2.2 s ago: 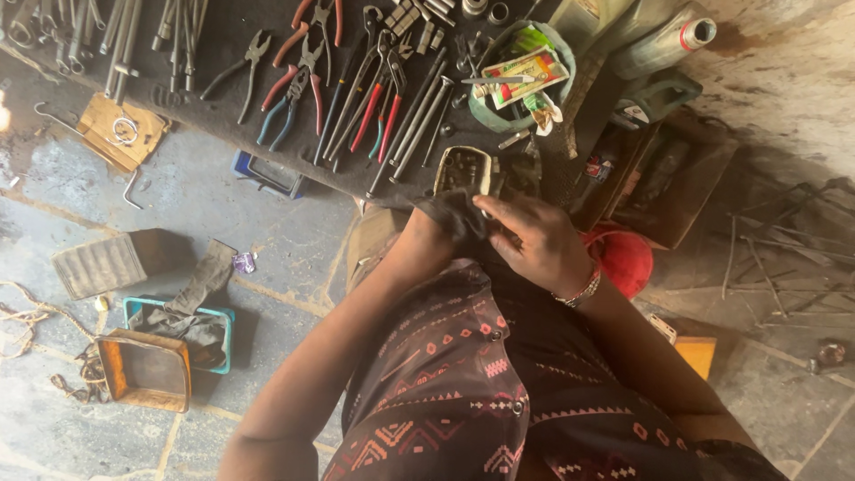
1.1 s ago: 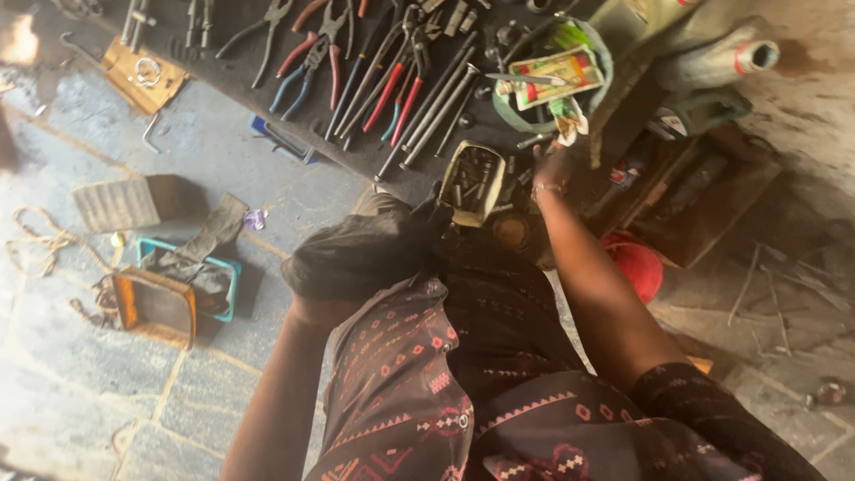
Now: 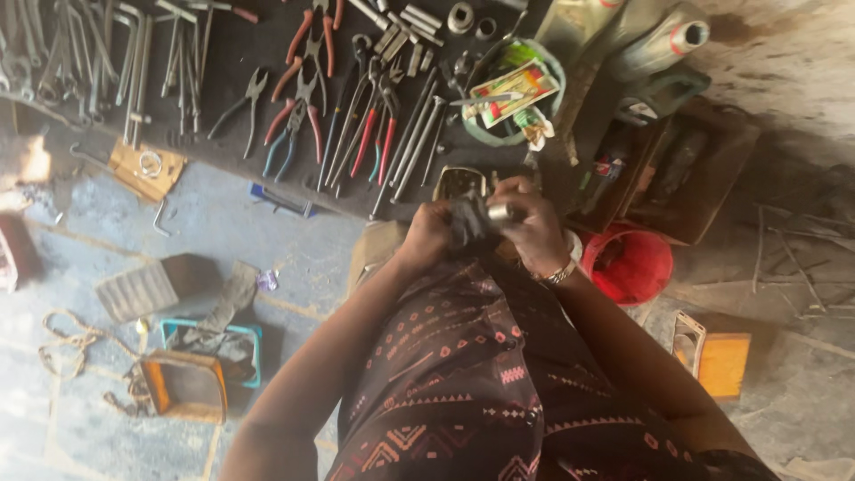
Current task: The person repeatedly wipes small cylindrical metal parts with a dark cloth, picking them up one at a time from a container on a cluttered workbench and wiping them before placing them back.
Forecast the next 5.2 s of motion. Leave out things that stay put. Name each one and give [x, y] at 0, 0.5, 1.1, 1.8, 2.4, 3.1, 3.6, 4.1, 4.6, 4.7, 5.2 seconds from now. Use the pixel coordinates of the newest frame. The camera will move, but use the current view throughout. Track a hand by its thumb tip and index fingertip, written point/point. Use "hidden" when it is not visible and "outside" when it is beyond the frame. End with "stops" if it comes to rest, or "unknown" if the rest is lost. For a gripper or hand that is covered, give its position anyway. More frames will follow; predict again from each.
dark cloth rag: [468, 223] [439, 206] [426, 245] [298, 252] [280, 255] [372, 317] [391, 299] [369, 283] [384, 270] [389, 272] [376, 283]
thick steel socket: [500, 212] [488, 213] hidden hidden [408, 172] [408, 172] [390, 214] [373, 254] [363, 310] [360, 331] [344, 318]
left hand: [481, 232]/[481, 225] [440, 255]/[452, 230] [412, 240]/[445, 240] [315, 259]/[323, 241] [269, 265]/[288, 248] [365, 316]/[372, 315] [383, 307]/[384, 306] [373, 276]/[382, 275] [373, 275]/[381, 257] [369, 268]/[386, 256] [350, 258]/[377, 262]
right hand: [482, 222]/[485, 204] [487, 224]/[490, 202] [490, 239]/[484, 235] [445, 162]/[445, 165] [479, 138]/[474, 148] [410, 259]/[412, 241] [429, 255]/[424, 246] [399, 260]/[397, 255] [375, 302]/[372, 279] [383, 318]/[379, 304] [370, 328]/[383, 291]

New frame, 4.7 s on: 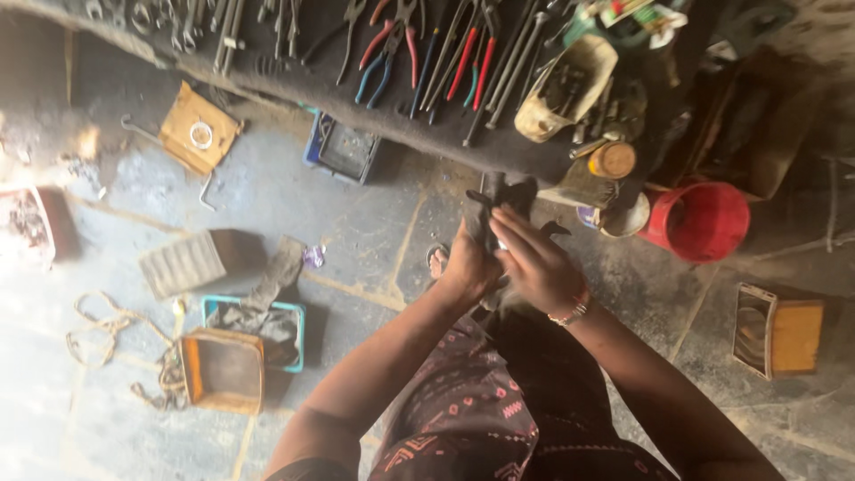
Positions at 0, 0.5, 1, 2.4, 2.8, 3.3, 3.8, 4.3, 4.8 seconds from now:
dark cloth rag: [502, 214] [516, 191] [496, 108] [504, 81] [525, 99] [495, 84] [345, 172] [370, 169] [374, 84]
thick steel socket: [501, 243] [503, 203] [495, 125] [602, 73] hidden hidden hidden hidden hidden
small steel socket: hidden hidden hidden hidden [538, 137] [555, 146] hidden hidden hidden
left hand: [480, 208]/[498, 196] [489, 158]/[520, 164] [458, 75]/[501, 78] [488, 81]/[497, 63] [517, 120]/[526, 115] [527, 89]/[545, 75] [305, 180]/[343, 131] [296, 170]/[349, 133] [363, 125]/[383, 89]
right hand: [508, 253]/[510, 228] [511, 242]/[533, 192] [527, 173]/[540, 135] [586, 104]/[590, 108] [577, 103]/[548, 109] [562, 151]/[559, 147] [547, 66]/[540, 62] [511, 113]/[516, 109] [556, 53]/[563, 38]

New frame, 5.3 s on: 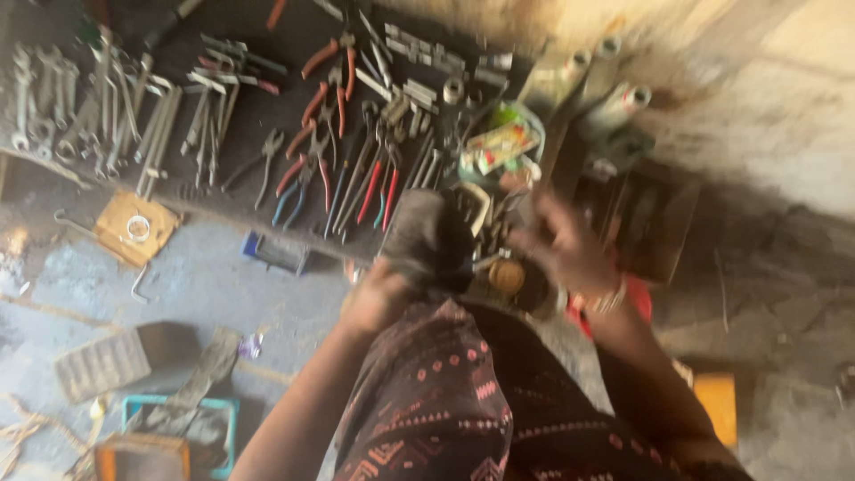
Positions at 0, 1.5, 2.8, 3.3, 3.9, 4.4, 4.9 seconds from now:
dark cloth rag: [427, 240] [398, 293] [445, 282] [443, 263] [443, 286] [458, 297] [357, 264]
wide steel socket: [524, 214] [523, 291] [472, 294] [475, 289] [496, 271] [507, 248] [512, 237]
left hand: [425, 272]/[434, 250] [371, 306]/[397, 258] [450, 272]/[464, 253] [445, 259]/[457, 234] [458, 350]/[458, 274] [463, 342]/[459, 310] [349, 293]/[351, 270]
right hand: [516, 235]/[511, 187] [521, 321]/[505, 309] [449, 305]/[459, 266] [456, 295]/[466, 261] [495, 274]/[516, 274] [484, 333]/[471, 317] [513, 245]/[516, 234]

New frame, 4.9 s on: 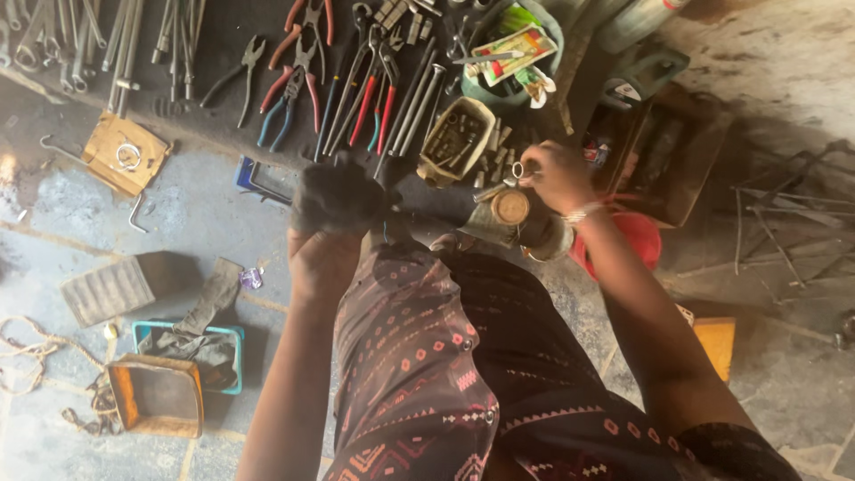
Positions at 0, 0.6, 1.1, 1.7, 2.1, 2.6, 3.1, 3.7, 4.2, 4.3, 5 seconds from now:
dark cloth rag: [339, 198] [353, 230] [327, 245] [358, 223] [419, 237] [389, 239] [421, 241] [415, 230] [378, 215] [363, 206] [347, 246]
long steel socket: hidden hidden hidden [456, 169] [461, 204] [482, 202] [441, 182] [485, 183] [522, 154] [515, 143] hidden
left hand: [331, 232]/[333, 205] [344, 278]/[352, 214] [357, 279]/[332, 221] [368, 274]/[354, 190] [430, 278]/[428, 205] [418, 225]/[431, 215] [447, 213]/[449, 206] [427, 212]/[424, 216] [388, 222]/[399, 204] [380, 219]/[384, 199] [370, 267]/[370, 255]
right hand: [521, 181]/[526, 168] [499, 139]/[495, 127] [463, 148]/[465, 147] [473, 178]/[466, 176] [469, 202]/[460, 179] [507, 207]/[467, 213] [450, 211]/[453, 164] [505, 186]/[505, 182] [528, 169]/[541, 167] [521, 151]/[532, 149] [477, 139]/[484, 141]

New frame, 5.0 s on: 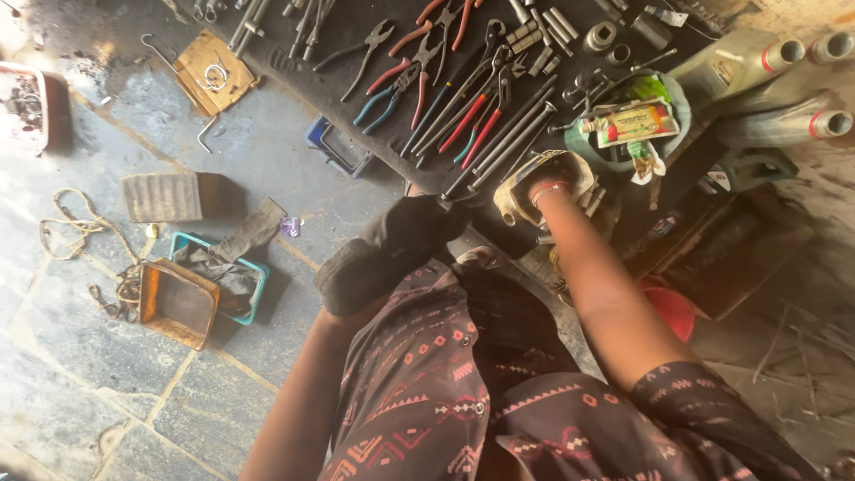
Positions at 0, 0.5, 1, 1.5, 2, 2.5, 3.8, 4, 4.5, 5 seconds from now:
dark cloth rag: [385, 251] [378, 240] [428, 218] [491, 231] [486, 266] [495, 265] [391, 207] [367, 198] [468, 237] [459, 254]
long steel socket: hidden hidden [553, 200] [514, 247] [560, 260] [546, 258] [610, 240] hidden hidden hidden
left hand: [399, 278]/[402, 267] [392, 245]/[409, 208] [417, 204]/[434, 190] [490, 193]/[492, 204] [512, 294]/[520, 258] [492, 290]/[510, 249] [364, 212]/[395, 230] [373, 184]/[394, 192] [466, 242]/[494, 205] [452, 239]/[501, 208]
right hand: [533, 184]/[539, 189] [531, 191]/[537, 197] [578, 215]/[570, 216] [507, 262]/[528, 247] [565, 281]/[562, 253] [552, 272]/[571, 259] [610, 233]/[603, 232] [576, 226]/[579, 215] [548, 226]/[546, 212] [513, 292]/[516, 259]

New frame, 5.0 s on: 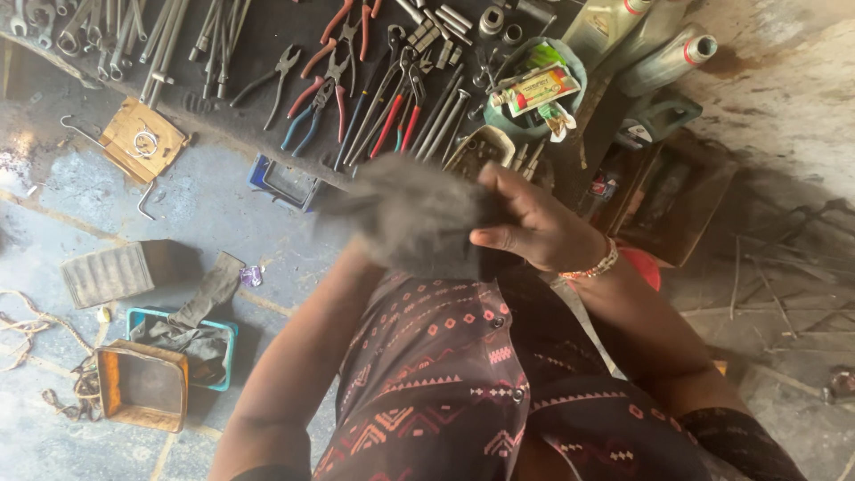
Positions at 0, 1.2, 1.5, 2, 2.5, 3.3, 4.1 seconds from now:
dark cloth rag: [417, 216] [321, 158] [334, 149] [342, 117] [374, 111] [425, 197] [445, 157]
short steel socket: hidden hidden hidden hidden [490, 148] [503, 172] hidden
left hand: [405, 200]/[445, 165] [323, 152]/[345, 133] [323, 144]/[343, 127] [324, 121]/[348, 106] [405, 95]/[418, 76] [459, 235]/[469, 203] [498, 172]/[495, 139]
right hand: [476, 237]/[472, 208] [480, 139]/[475, 139] [483, 143]/[485, 146] [479, 140]/[480, 146] [500, 124]/[487, 134] [499, 183]/[509, 168] [471, 207]/[482, 155]

